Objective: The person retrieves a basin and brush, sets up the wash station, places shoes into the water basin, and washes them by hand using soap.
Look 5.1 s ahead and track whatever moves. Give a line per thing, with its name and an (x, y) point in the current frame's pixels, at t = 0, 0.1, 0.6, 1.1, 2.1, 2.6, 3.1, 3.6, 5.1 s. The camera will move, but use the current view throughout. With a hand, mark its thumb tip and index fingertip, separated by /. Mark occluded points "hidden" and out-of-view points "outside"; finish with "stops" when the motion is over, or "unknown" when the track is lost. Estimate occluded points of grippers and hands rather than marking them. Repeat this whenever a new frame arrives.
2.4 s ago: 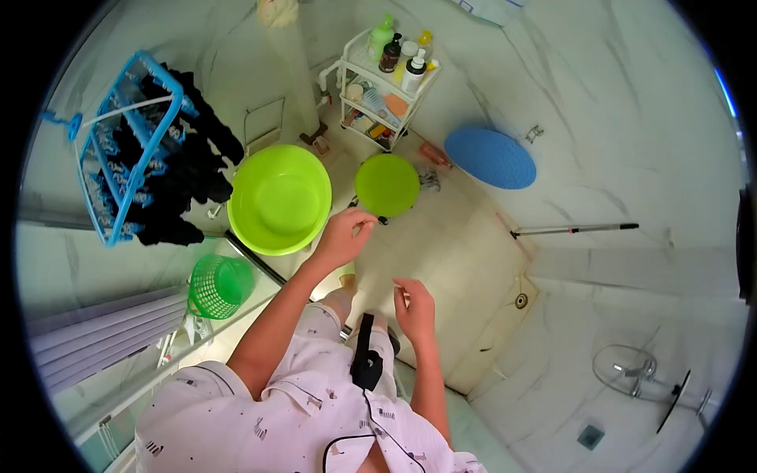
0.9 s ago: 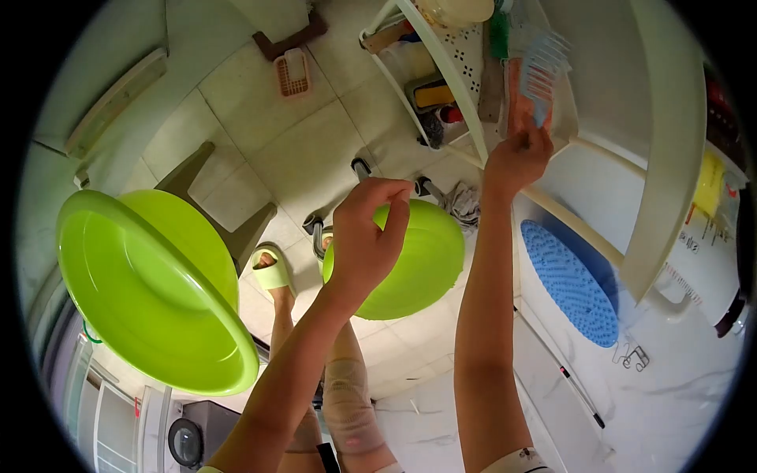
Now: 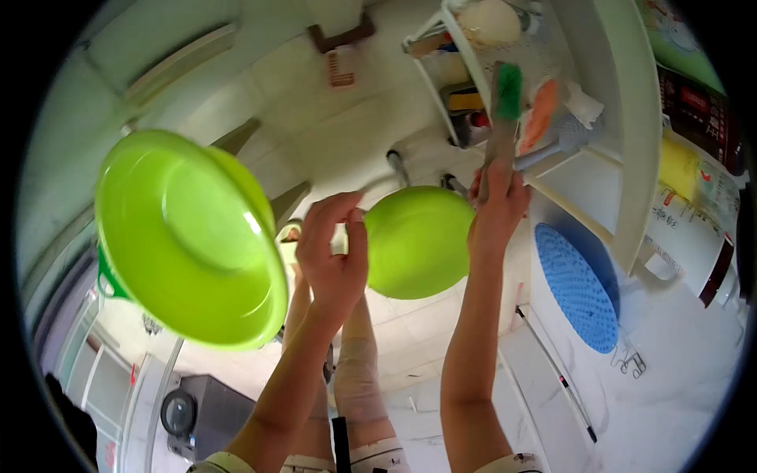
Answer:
large lime green basin: (192, 239) (192, 239) (189, 236) (269, 311) (511, 437) outside outside (217, 472) (127, 429)
green-bristled scrub brush: (503, 124) (446, 144) (220, 283) (343, 461) outside outside outside outside (118, 441)
left hand: (349, 214)/(354, 200) (287, 246)/(286, 232) (258, 329)/(253, 320) (215, 416)/(193, 407) outside outside outside outside (146, 471)/(147, 467)
right hand: (500, 162)/(490, 166) (449, 200)/(440, 204) (254, 305)/(265, 286) (356, 457)/(361, 444) outside outside outside outside (114, 447)/(115, 442)

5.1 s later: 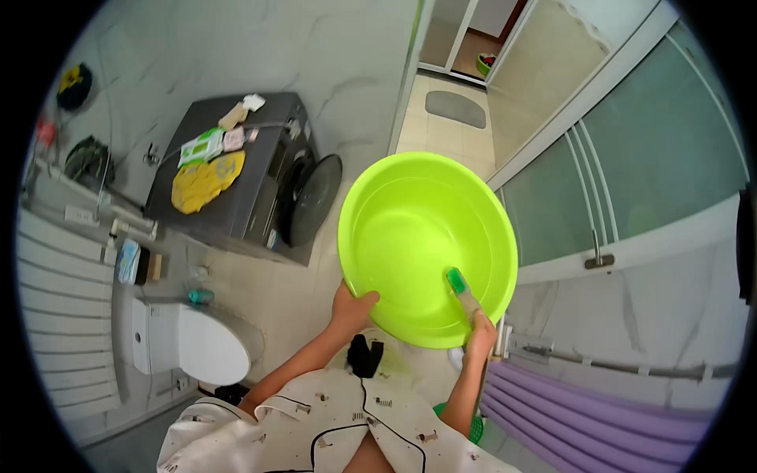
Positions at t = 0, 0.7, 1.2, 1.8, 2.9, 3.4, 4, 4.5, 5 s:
large lime green basin: (427, 250) (486, 99) (483, 47) (427, 10) outside (339, 7) (342, 9) (343, 24) (334, 58)
green-bristled scrub brush: (464, 293) (508, 166) (495, 105) (449, 44) (347, 30) (353, 35) (363, 32) (328, 43) (328, 43)
left hand: (376, 295)/(370, 276) (457, 99)/(453, 99) (464, 50)/(458, 50) (426, 20)/(419, 23) outside outside (338, 21)/(335, 28) (359, 35)/(359, 37) (352, 57)/(348, 65)
right hand: (481, 311)/(475, 311) (528, 139)/(522, 145) (514, 75)/(512, 80) (461, 17)/(461, 20) outside outside/(363, 0) (370, 2)/(369, 4) (363, 10)/(361, 15) (368, 42)/(364, 42)

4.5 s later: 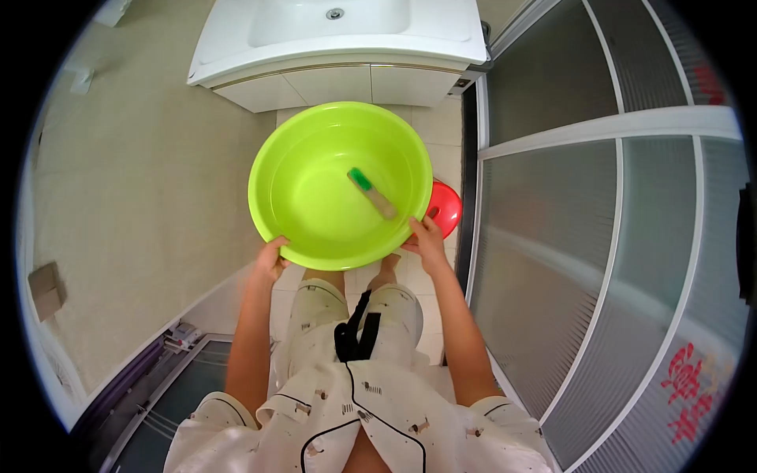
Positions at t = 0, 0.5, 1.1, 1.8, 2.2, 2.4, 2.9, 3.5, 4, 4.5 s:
large lime green basin: (341, 186) (339, 170) (365, 164) (366, 162) (383, 155) (400, 161) (409, 184) (426, 189) (431, 180) (438, 181)
red plastic stool: (444, 209) (444, 209) (420, 224) (383, 269) stops
pair of gray sneakers: (367, 184) (367, 184) (367, 184) (367, 184) (367, 184) (367, 184) (367, 184) (367, 184) (367, 184) (378, 161)
left hand: (286, 241)/(290, 238) (308, 216)/(305, 209) (342, 198)/(345, 196) (351, 195)/(349, 194) (362, 182)/(361, 178) (375, 184)/(373, 179) (383, 205)/(384, 203) (346, 204)/(347, 202) (365, 191)/(364, 191) (382, 176)/(375, 173)
right hand: (410, 219)/(409, 214) (413, 219)/(421, 206) (416, 209)/(420, 189) (391, 245)/(395, 240) (424, 207)/(427, 206) (440, 199)/(433, 198) (445, 205)/(445, 204) (462, 217)/(461, 216) (472, 203)/(471, 202) (475, 201)/(476, 199)

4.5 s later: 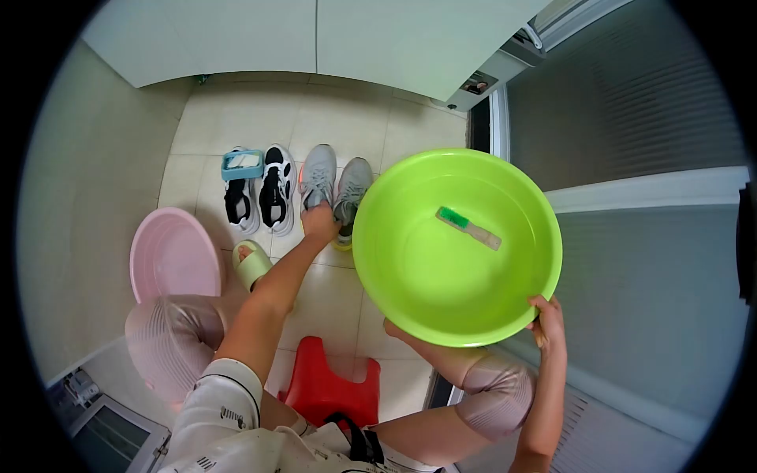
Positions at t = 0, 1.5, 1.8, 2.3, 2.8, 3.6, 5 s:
large lime green basin: (457, 247) (383, 227) (350, 218) (320, 196) (312, 194) (309, 195) (256, 180)
pair of gray sneakers: (335, 192) (373, 107) stops
blue soap dish with soap: (242, 164) (248, 162) (247, 157) (208, 146) (204, 160) stops
black and white sneaker: (241, 199) (241, 199) (241, 199) (241, 199) (241, 199) (239, 178) (251, 201)
black and white sneaker: (277, 189) (277, 189) (277, 189) (277, 189) (277, 189) (264, 180) (260, 203)
left hand: (339, 222)/(326, 214) (240, 177)/(235, 144) (239, 175)/(235, 149) (214, 159)/(198, 149) (222, 162)/(209, 158) (232, 193)/(227, 192) (222, 202)/(223, 199)
right hand: (532, 297)/(532, 290) (464, 266)/(466, 257) (416, 270)/(422, 260) (264, 214)/(292, 185) (235, 207)/(267, 179) (236, 224)/(256, 189) (256, 203)/(265, 189)

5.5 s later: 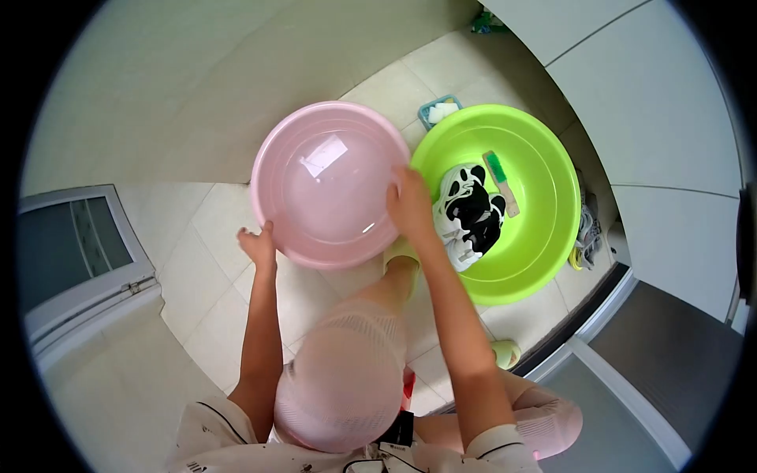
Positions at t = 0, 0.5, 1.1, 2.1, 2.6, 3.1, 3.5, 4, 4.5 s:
pink basin: (332, 184) (330, 186) (303, 190) (559, 312) (522, 337) (524, 335) (525, 331) (532, 326) (541, 322)
left hand: (266, 222)/(243, 226) (293, 245)/(281, 230) (218, 244)/(217, 226) (471, 312)/(476, 284) (453, 333)/(459, 312) (449, 335)/(456, 314) (450, 328)/(455, 312) (457, 316)/(461, 299) (463, 309)/(467, 300)
right hand: (393, 187)/(397, 168) (387, 143)/(391, 133) (403, 153)/(411, 140) (629, 375)/(632, 366) (586, 375)/(590, 366) (592, 369)/(595, 359) (597, 365)/(599, 355) (605, 359)/(606, 350) (613, 356)/(617, 345)

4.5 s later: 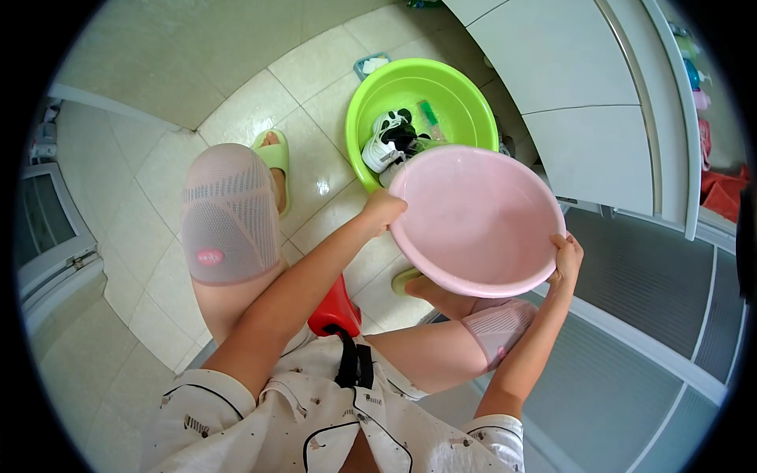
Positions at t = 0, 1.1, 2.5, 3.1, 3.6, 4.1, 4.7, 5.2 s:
pink basin: (477, 221) (493, 219) (519, 157) (528, 198) (504, 243) (507, 228) (504, 241) (501, 237)
left hand: (404, 206)/(406, 203) (417, 215)/(421, 214) (402, 208)/(399, 207) (394, 218)/(392, 215) (383, 220)/(379, 219) (368, 220)/(365, 218) (422, 165)/(414, 161) (394, 128)/(388, 116)
right hand: (553, 236)/(553, 228) (565, 227)/(567, 216) (563, 188)/(573, 166) (573, 251)/(591, 237) (554, 285)/(559, 284) (540, 261)/(545, 264) (548, 245)/(556, 238) (438, 168)/(440, 157)

